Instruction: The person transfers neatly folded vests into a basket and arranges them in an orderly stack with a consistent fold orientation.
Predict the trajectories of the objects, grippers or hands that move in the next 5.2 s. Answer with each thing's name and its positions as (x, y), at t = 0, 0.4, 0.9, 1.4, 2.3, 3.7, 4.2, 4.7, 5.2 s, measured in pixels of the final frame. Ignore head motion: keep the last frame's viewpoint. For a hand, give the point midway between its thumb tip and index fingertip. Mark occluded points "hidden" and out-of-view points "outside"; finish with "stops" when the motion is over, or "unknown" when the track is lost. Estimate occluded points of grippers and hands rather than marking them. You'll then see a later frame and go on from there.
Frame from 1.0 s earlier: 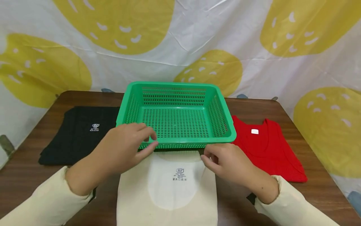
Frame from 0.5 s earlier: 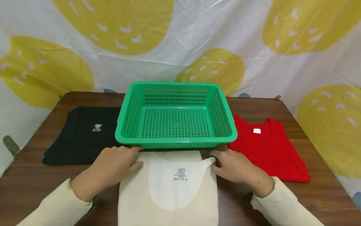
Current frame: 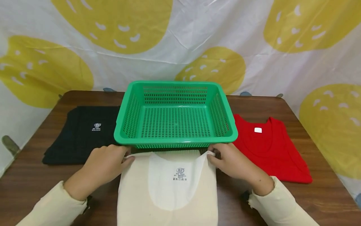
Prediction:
folded cream vest: (168, 188) (166, 188) (167, 187) (173, 191) (173, 195) (172, 196) (173, 195) (174, 194) (176, 188)
left hand: (132, 157) (128, 157) (134, 159) (142, 161) (142, 165) (144, 172) (146, 170) (140, 186) (145, 174)
right hand: (203, 153) (201, 154) (198, 159) (199, 160) (200, 166) (198, 174) (194, 178) (194, 176) (202, 173)

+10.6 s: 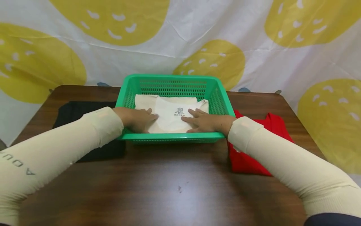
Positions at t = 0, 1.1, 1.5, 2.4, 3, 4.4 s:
folded black vest: (96, 151) (96, 151) (86, 133) (84, 144) (79, 169) (123, 201)
left hand: (155, 123) (103, 107) (105, 117) (102, 128) (102, 149) (140, 177)

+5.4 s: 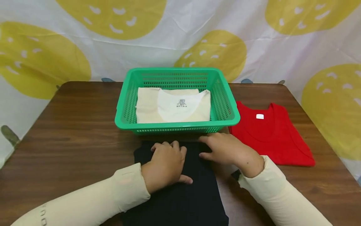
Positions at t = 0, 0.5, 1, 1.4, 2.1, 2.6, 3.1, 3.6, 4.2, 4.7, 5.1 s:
left hand: (182, 163) (179, 160) (162, 151) (157, 150) (153, 149) (152, 151) (151, 156) (153, 160) (149, 166) (145, 172) (148, 174)
right hand: (195, 147) (197, 147) (196, 146) (195, 146) (197, 149) (196, 150) (196, 151) (196, 153) (196, 155) (195, 158) (194, 158)

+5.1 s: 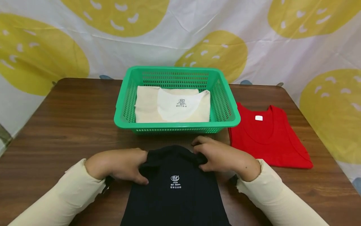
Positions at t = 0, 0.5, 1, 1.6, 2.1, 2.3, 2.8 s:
folded black vest: (176, 188) (174, 185) (174, 185) (173, 187) (175, 185) (176, 180) (175, 167)
left hand: (147, 174) (146, 171) (158, 165) (152, 173) (153, 174) (154, 169) (156, 154)
right hand: (193, 158) (190, 157) (190, 167) (200, 176) (196, 171) (194, 162) (195, 143)

